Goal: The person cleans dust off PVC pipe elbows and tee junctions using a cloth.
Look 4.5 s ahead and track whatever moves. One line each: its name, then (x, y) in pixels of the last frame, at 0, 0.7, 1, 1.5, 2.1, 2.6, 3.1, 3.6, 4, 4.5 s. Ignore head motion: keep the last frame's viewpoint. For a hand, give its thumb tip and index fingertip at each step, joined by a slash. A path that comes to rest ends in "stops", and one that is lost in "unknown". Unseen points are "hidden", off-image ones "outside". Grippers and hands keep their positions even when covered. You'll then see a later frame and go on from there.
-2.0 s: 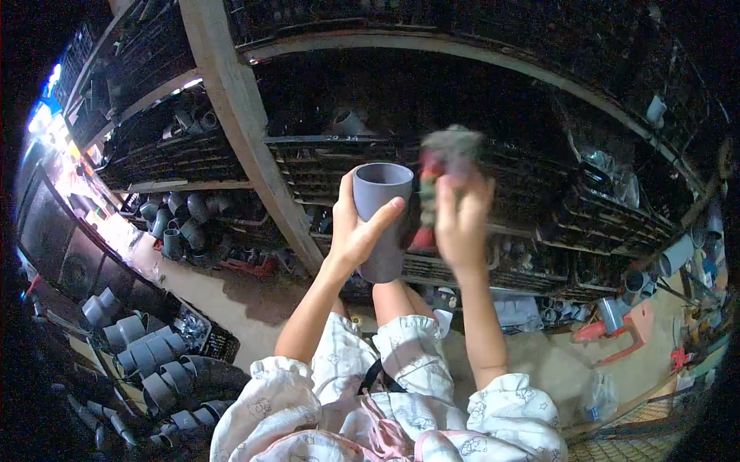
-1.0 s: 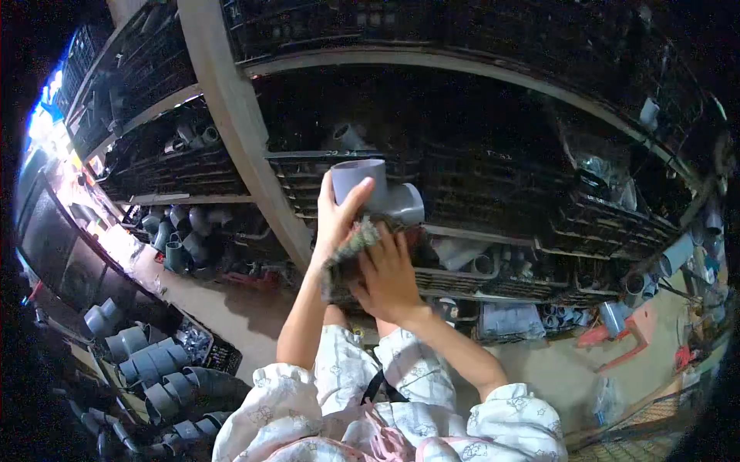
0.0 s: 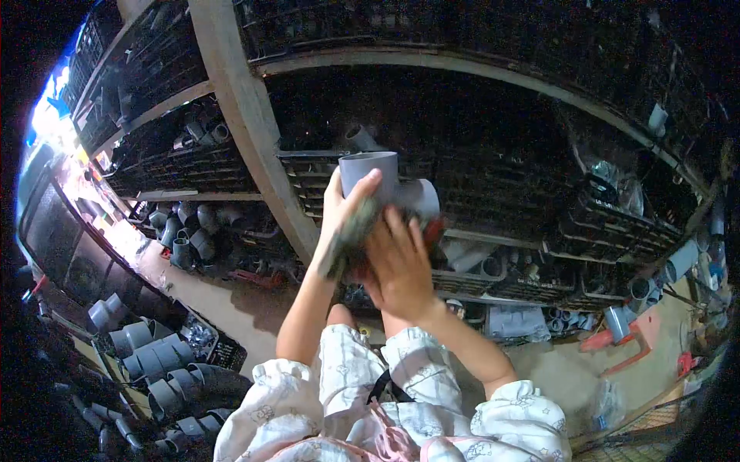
gray PVC tee fitting: (377, 196) (367, 223) (380, 232) (409, 213) (383, 222) (376, 229) (388, 241) (401, 235) (407, 207) (405, 192)
green and red cleaning cloth: (361, 237) (385, 219) (423, 213) (455, 237) (449, 238) (399, 181) (402, 195) (395, 192) (433, 176) (451, 172)
left hand: (371, 177)/(369, 167) (382, 191)/(374, 186) (401, 204)/(389, 191) (330, 198)/(347, 170) (403, 255)/(391, 237) (409, 243)/(392, 211) (413, 268)/(399, 223) (423, 260)/(410, 214) (435, 234)/(425, 200) (434, 230)/(428, 192)
right hand: (362, 274)/(368, 228) (393, 242)/(400, 208) (415, 219)/(412, 206) (449, 229)/(432, 217) (444, 233)/(437, 223) (405, 213)/(417, 175) (402, 214)/(400, 211) (399, 217)/(396, 198) (422, 203)/(424, 182) (434, 199)/(440, 178)

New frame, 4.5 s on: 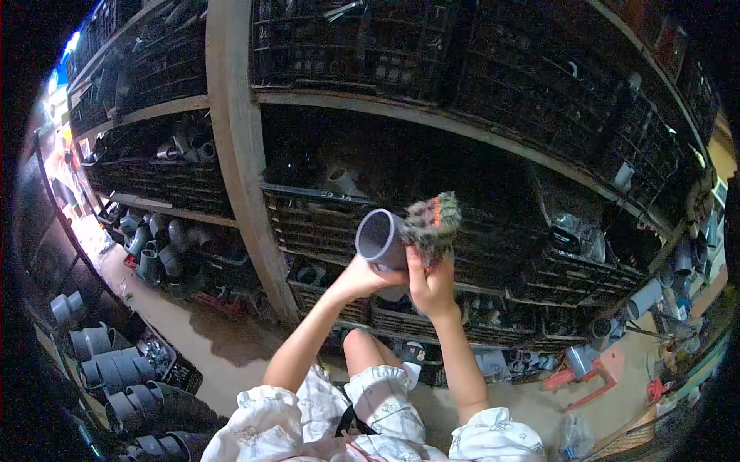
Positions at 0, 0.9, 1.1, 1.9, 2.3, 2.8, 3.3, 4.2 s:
gray PVC tee fitting: (386, 240) (375, 245) (385, 248) (375, 257) (364, 259) (381, 272) (380, 266) (367, 274)
green and red cleaning cloth: (431, 225) (422, 240) (428, 228) (423, 239) (405, 274) (440, 275) (426, 319) (424, 233)
left hand: (411, 277)/(407, 241) (400, 277)/(395, 236) (395, 287)/(390, 251) (391, 290)/(386, 256) (377, 295)/(373, 253) (370, 303)/(370, 265) (358, 274)/(359, 259) (337, 259)/(364, 253)
right hand: (414, 248)/(420, 230) (397, 255)/(412, 226) (421, 234)/(411, 232) (410, 258)/(414, 242) (402, 264)/(402, 244) (421, 284)/(423, 263) (381, 306)/(393, 283) (396, 262)/(406, 236)

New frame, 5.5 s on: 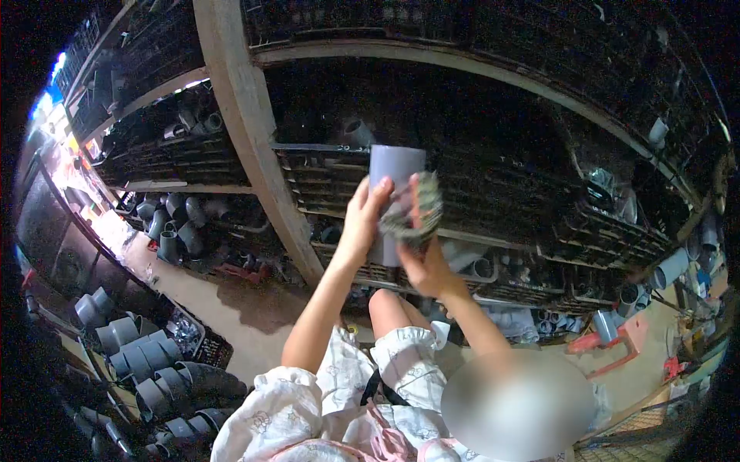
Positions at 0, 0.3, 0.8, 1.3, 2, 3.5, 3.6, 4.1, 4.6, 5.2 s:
gray PVC tee fitting: (393, 199) (403, 198) (402, 200) (399, 210) (418, 199) (409, 222) (419, 221) (425, 212) (407, 207) (405, 190)
green and red cleaning cloth: (414, 211) (429, 223) (408, 242) (418, 233) (479, 173) (463, 181) (469, 174) (477, 163) (456, 202) (404, 229)
left hand: (387, 181)/(395, 179) (406, 192)/(395, 177) (395, 192)/(399, 189) (381, 180)/(413, 188) (399, 163)/(422, 172) (402, 199)/(403, 200) (417, 204)/(409, 199) (433, 202)/(412, 189) (409, 205)/(402, 201) (382, 192)/(404, 194)
right hand: (398, 235)/(405, 195) (397, 247)/(422, 199) (389, 257)/(417, 208) (400, 248)/(422, 202) (441, 190)/(432, 176) (456, 190)/(454, 197) (454, 182)/(456, 205) (456, 167)/(440, 179) (462, 188)/(437, 182) (418, 254)/(424, 208)

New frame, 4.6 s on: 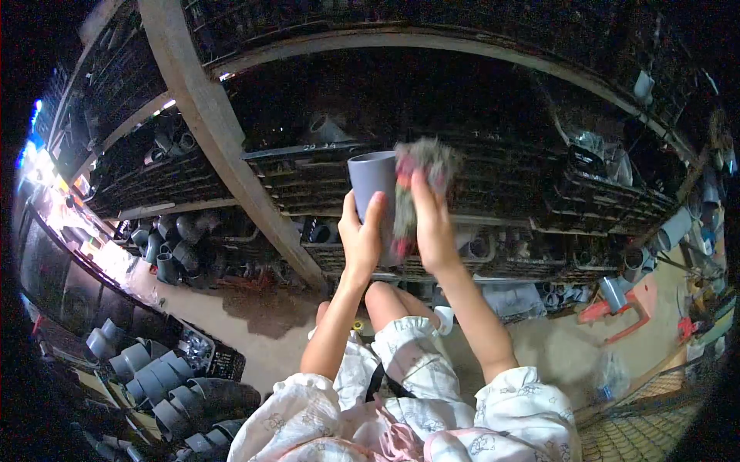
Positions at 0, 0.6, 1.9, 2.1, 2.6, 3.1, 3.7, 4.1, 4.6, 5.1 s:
gray PVC tee fitting: (377, 199) (372, 181) (389, 221) (387, 203) (368, 186) (369, 233) (367, 235) (366, 251) (336, 247) (354, 246)
green and red cleaning cloth: (421, 187) (370, 223) (427, 272) (378, 253) (367, 210) (401, 194) (409, 203) (413, 195) (382, 238) (391, 228)
left hand: (377, 196)/(372, 193) (347, 187)/(372, 185) (348, 197)/(386, 189) (350, 204)/(384, 203) (365, 208)/(353, 186) (343, 218)/(357, 215) (378, 235)/(349, 203) (362, 251)/(358, 218) (309, 226)/(337, 218) (337, 223)/(358, 217)
right hand: (425, 171)/(399, 169) (390, 247)/(388, 199) (403, 271)/(405, 237) (396, 277)/(392, 235) (354, 219)/(377, 176) (390, 164)/(382, 175) (405, 203)/(391, 207) (404, 202)/(399, 198) (382, 253)/(379, 228) (382, 237)/(383, 220)

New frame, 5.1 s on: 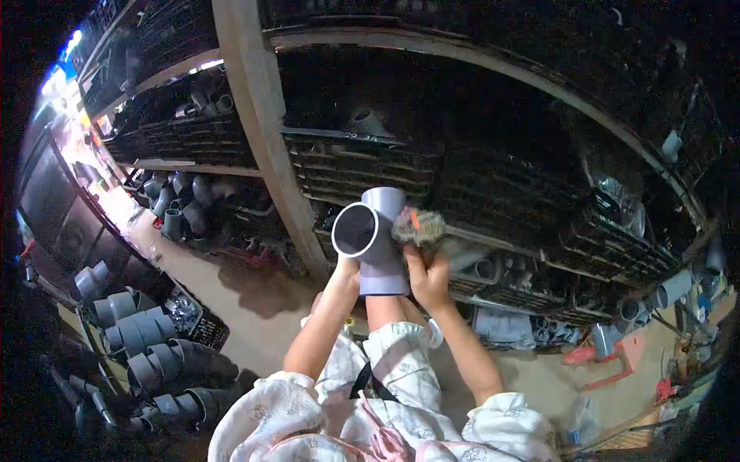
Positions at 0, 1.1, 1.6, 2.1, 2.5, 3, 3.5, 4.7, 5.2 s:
gray PVC tee fitting: (375, 240) (393, 217) (383, 228) (398, 209) (402, 199) (415, 187) (404, 177) (421, 182) (407, 190)
green and red cleaning cloth: (419, 229) (384, 257) (439, 203) (469, 169) (464, 160) (493, 122) (468, 176) (486, 177) (455, 190)
left hand: (363, 214)/(385, 213) (376, 196)/(381, 198) (387, 177)/(409, 191) (394, 161)/(409, 170) (389, 146)/(407, 161) (406, 133)/(430, 150) (404, 132)/(420, 145) (418, 128)/(442, 148) (390, 136)/(423, 144)
right hand: (409, 235)/(413, 220) (390, 283)/(396, 267) (439, 215)/(443, 200) (455, 178)/(458, 159) (445, 166)/(449, 146) (477, 133)/(476, 123) (457, 184)/(457, 168) (468, 186)/(475, 163) (443, 201)/(451, 180)

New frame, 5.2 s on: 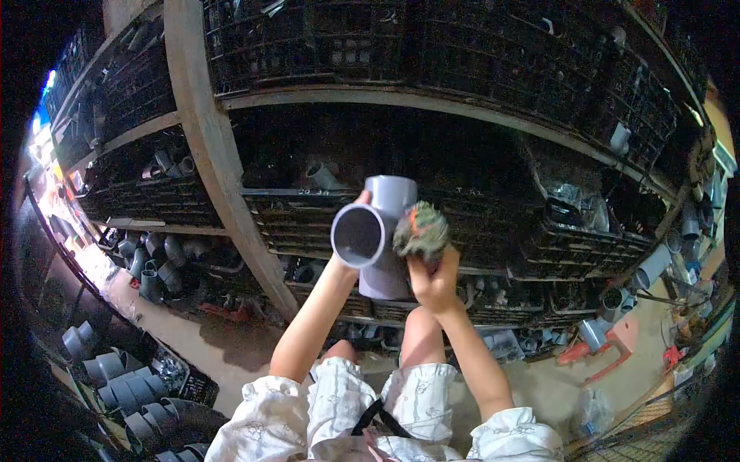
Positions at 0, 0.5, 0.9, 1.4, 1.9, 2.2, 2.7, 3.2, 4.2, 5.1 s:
gray PVC tee fitting: (377, 237) (390, 255) (387, 267) (291, 347) (217, 300) (203, 255) (224, 252) stops
green and red cleaning cloth: (421, 233) (414, 208) (444, 208) (488, 207) (481, 191) (500, 192) hidden hidden (482, 196) (468, 324)
gray PVC tee fitting: (194, 247) (194, 247) (194, 247) (194, 247) (194, 247) (194, 247) (194, 247) (198, 247) (209, 260) (445, 255)
left hand: (356, 190)/(387, 194) (380, 214)/(391, 206) (385, 251)/(385, 227) (285, 321)/(288, 324) (200, 289)/(209, 297) (199, 246)/(181, 263) (212, 242)/(203, 249) (201, 256)/(198, 250) (180, 278)/(187, 275) (364, 234)/(397, 223)
right hand: (411, 245)/(415, 225) (409, 230)/(414, 207) (429, 225)/(434, 206) (486, 195)/(492, 185) (481, 175)/(488, 171) (501, 183)/(504, 177) (519, 191)/(521, 180) (527, 193)/(528, 182) (486, 185)/(490, 182) (464, 293)/(457, 274)

